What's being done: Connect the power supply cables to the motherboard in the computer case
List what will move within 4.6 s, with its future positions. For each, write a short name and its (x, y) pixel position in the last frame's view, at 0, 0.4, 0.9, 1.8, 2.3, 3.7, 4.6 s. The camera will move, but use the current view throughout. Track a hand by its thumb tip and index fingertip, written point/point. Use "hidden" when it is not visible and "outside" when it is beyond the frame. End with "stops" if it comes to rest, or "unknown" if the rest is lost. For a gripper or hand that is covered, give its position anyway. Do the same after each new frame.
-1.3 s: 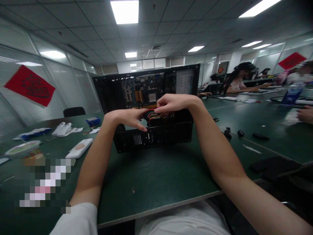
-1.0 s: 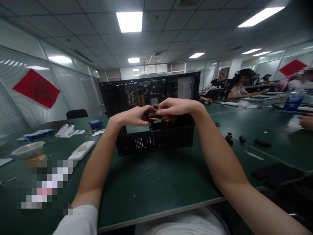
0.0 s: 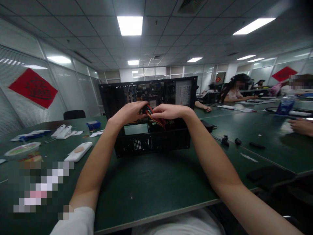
multicolored power cable bundle: (153, 115) (154, 116) (153, 116) (154, 125) stops
left hand: (146, 115)/(149, 104) (146, 116)/(149, 105) (145, 112)/(144, 109) (149, 121)/(149, 120) (150, 122)/(151, 123) stops
right hand: (151, 117)/(155, 121) (152, 109)/(148, 104) (153, 107)/(148, 106) (160, 122)/(158, 121) (159, 123)/(158, 123) (155, 121)/(154, 121) (155, 122)/(154, 120)

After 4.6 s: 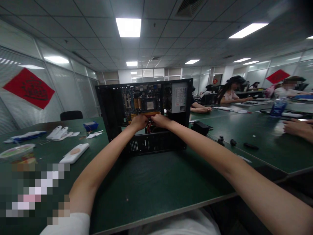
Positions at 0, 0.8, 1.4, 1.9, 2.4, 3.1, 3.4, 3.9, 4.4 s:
left hand: (148, 122)/(149, 123) (147, 123)/(149, 123) (147, 123)/(148, 124) (147, 123)/(150, 122) (146, 123)/(147, 124) (147, 122)/(148, 123) (156, 132)/(151, 135) (150, 128)/(145, 135) (136, 119)/(139, 127)

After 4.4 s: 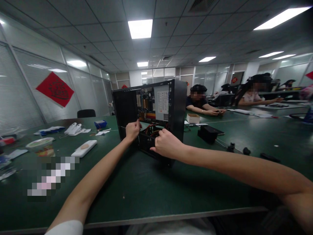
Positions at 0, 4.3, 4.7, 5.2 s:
left hand: (140, 120)/(142, 128) (134, 124)/(128, 131) (139, 130)/(137, 131) (143, 135)/(143, 134)
right hand: (152, 150)/(160, 144) (125, 150)/(128, 146) (157, 139)/(161, 134) (169, 134)/(175, 131)

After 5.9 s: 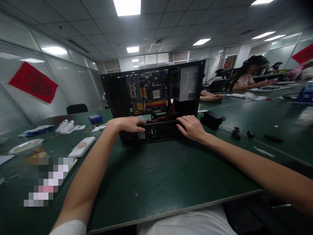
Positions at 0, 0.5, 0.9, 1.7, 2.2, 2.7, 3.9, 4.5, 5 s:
multicolored power cable bundle: (159, 117) (159, 117) (159, 117) (152, 116) (172, 110) (174, 110) (163, 113) (158, 118) (158, 118)
left hand: (145, 131)/(146, 127) (144, 133)/(144, 130) (147, 131)/(145, 129) (147, 123)/(148, 113) (158, 110)/(159, 101) (160, 108)/(165, 90) (154, 108)/(153, 105) (153, 115)/(155, 114) (152, 115)/(154, 114)
right hand: (178, 126)/(177, 121) (177, 125)/(178, 122) (169, 124)/(170, 121) (147, 114)/(148, 116) (159, 108)/(164, 113) (164, 103)/(167, 109) (158, 105)/(154, 105) (162, 117)/(161, 115) (161, 118)/(162, 117)

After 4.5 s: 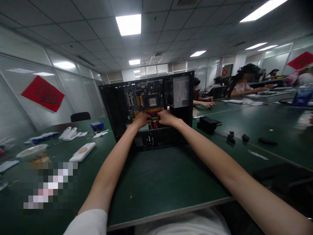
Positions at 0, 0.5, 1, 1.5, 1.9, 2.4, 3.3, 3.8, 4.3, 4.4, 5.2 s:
right hand: (159, 122)/(158, 120) (158, 123)/(159, 122) (158, 123)/(159, 122) (158, 123)/(159, 122) (158, 121)/(156, 120) (155, 119)/(152, 117) (159, 118)/(157, 119) stops

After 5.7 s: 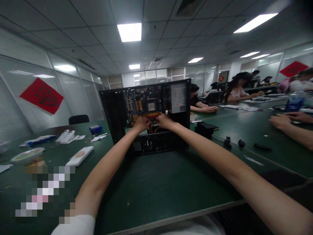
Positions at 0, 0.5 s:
left hand: (150, 122)/(150, 123) (161, 134)/(155, 135)
right hand: (157, 121)/(156, 123) (176, 130)/(178, 130)

